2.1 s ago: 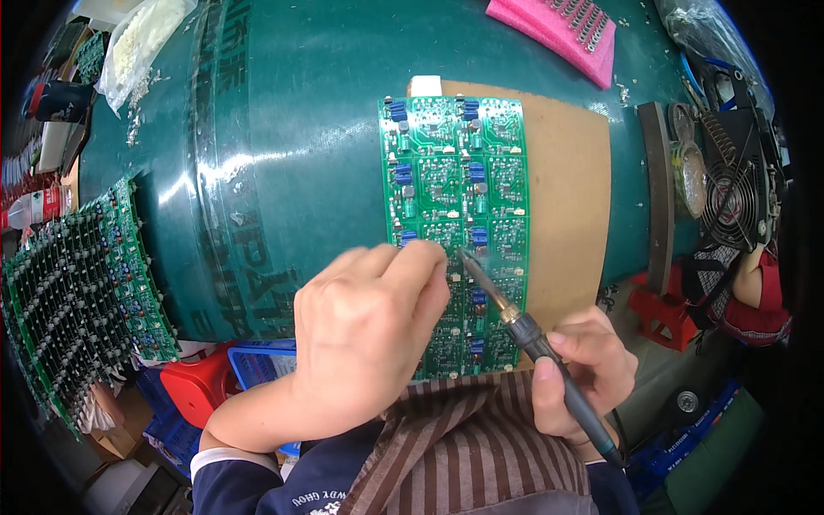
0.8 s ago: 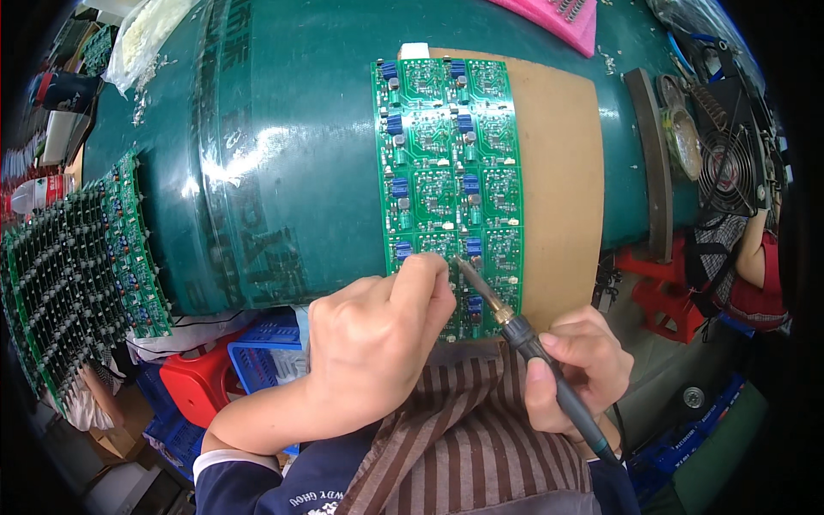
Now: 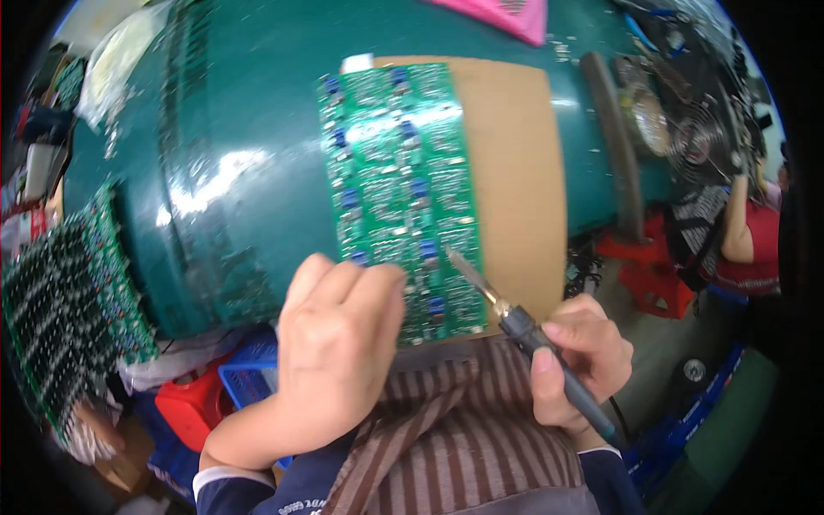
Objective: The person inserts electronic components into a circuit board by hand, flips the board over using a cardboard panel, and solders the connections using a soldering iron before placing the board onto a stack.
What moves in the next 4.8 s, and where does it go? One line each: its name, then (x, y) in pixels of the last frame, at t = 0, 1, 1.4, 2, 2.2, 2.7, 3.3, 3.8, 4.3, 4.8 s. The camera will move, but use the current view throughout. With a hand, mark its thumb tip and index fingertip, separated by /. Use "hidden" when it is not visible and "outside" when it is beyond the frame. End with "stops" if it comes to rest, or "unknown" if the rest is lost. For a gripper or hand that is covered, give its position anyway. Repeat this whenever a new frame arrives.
soldering iron: (537, 345) (499, 392) (497, 389) (492, 392) (491, 393) (683, 223) (594, 134) (627, 204) (625, 199) (621, 193)
green circuit board panel: (400, 200) (400, 200) (400, 200) (400, 200) (400, 200) (400, 200) (407, 204) (429, 273) (418, 281) (429, 280)
thin solder wire: hidden (390, 330) (390, 333) (401, 324) hidden hidden hidden (287, 332) (298, 296) hidden
left hand: (387, 296)/(394, 284) (388, 333)/(385, 335) (388, 334)/(385, 336) (386, 329)/(386, 330) (387, 329)/(388, 326) (390, 340)/(397, 331) (389, 347)/(348, 298) (289, 341)/(283, 318) (283, 302)/(297, 284) (290, 308)/(284, 291)
right hand: (531, 351)/(549, 330) (492, 392)/(507, 380) (492, 392)/(505, 378) (485, 396)/(502, 384) (487, 399)/(499, 385) (690, 222)/(691, 212) (516, 158)/(572, 124) (552, 223)/(613, 217) (550, 226)/(612, 216) (538, 233)/(608, 210)

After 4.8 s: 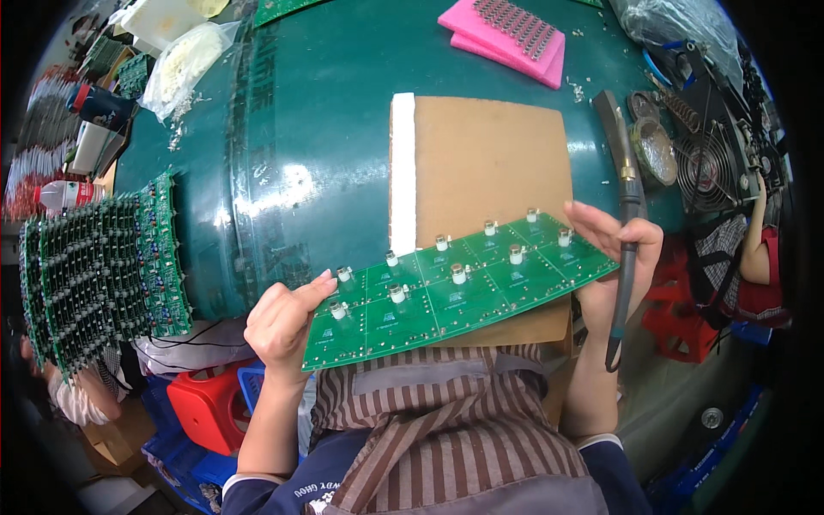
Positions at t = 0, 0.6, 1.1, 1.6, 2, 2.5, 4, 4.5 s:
soldering iron: (631, 221) (572, 274) (590, 269) (753, 107) outside outside (527, 131) (504, 233)
green circuit board panel: (458, 290) (155, 246) (166, 256) stops
green circuit board panel: (286, 8) (286, 8) (286, 8) (286, 8) (286, 8) (286, 8) (380, 220) (375, 267)
brown cardboard panel with white edge: (482, 200) (495, 214) (505, 213) (525, 173) outside outside (423, 278) (408, 337)
left hand: (332, 301)/(331, 283) (182, 324)/(188, 342) (183, 317)/(198, 329) (388, 396)/(285, 260) (230, 19)/(243, 24) outside/(277, 0) (280, 290)/(287, 271) (302, 333)/(323, 316)
right hand: (557, 256)/(619, 236) (527, 347)/(566, 293) (569, 313)/(594, 287) (727, 187)/(727, 163) outside outside (505, 210)/(530, 159) (534, 299)/(509, 273)

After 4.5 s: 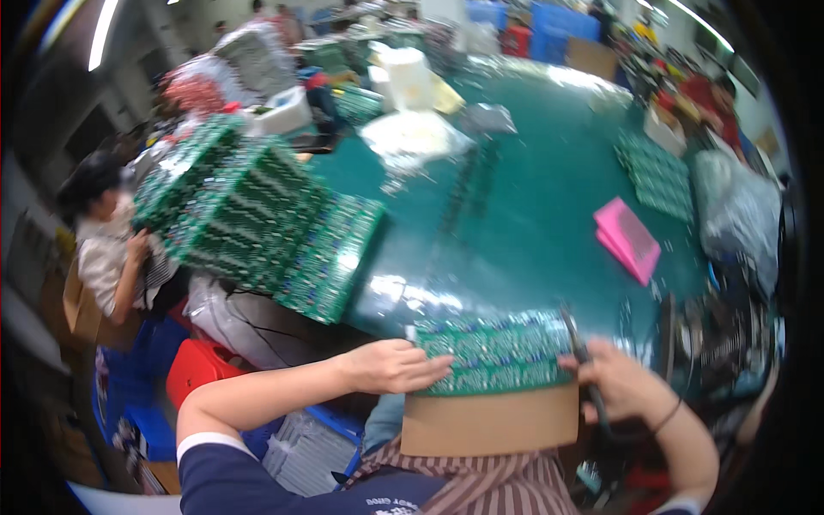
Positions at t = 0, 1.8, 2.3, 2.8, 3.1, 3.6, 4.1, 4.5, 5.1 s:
soldering iron: (583, 360) (666, 394) (623, 332) (621, 330) (622, 326) (630, 332) (623, 369) (620, 361) (616, 358)
green circuit board panel: (493, 354) (561, 323) stops
brown cardboard panel with white edge: (491, 409) (586, 342) stops
left hand: (418, 372)/(446, 367) (576, 287)/(576, 279) (574, 294)/(579, 285) (576, 291)/(585, 283) (576, 290)/(584, 281) (575, 287)/(581, 282) (573, 323)/(579, 307) stops
right hand: (583, 411)/(578, 386) (677, 401)/(682, 393) (621, 330)/(625, 325) (616, 331)/(623, 325) (617, 323)/(624, 321) (627, 331)/(633, 326) (617, 368)/(626, 359) (614, 360)/(623, 351) (610, 359)/(621, 351)

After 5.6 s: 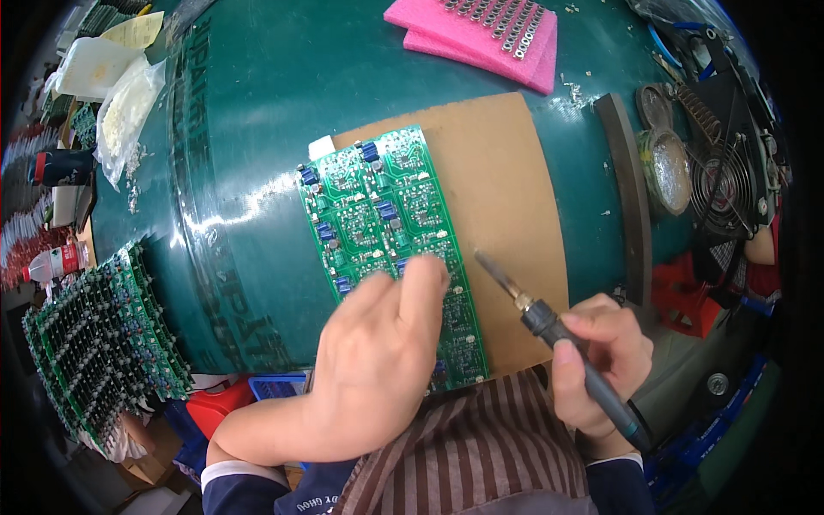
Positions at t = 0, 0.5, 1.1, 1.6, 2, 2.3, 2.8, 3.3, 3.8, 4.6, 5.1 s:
soldering iron: (560, 342) (540, 353) (534, 355) (560, 390) (542, 392) (539, 397) (552, 396) (680, 260) (547, 419) (543, 420) (556, 424)
left hand: (428, 290)/(429, 281) (431, 288)/(437, 278) (431, 286)/(434, 282) (443, 342)/(448, 332) (448, 328)/(452, 324) (439, 324)/(445, 321) (444, 327)/(456, 320) (438, 349)/(446, 339) (450, 362)/(453, 363) (452, 359)/(459, 359) (451, 363)/(460, 356)
right hand: (552, 344)/(570, 320) (526, 351)/(546, 334) (521, 357)/(542, 340) (550, 388)/(568, 374) (529, 393)/(549, 377) (525, 398)/(547, 383) (540, 397)/(560, 379) (684, 260)/(688, 251) (540, 417)/(554, 405) (536, 421)/(551, 410) (547, 420)/(562, 408)

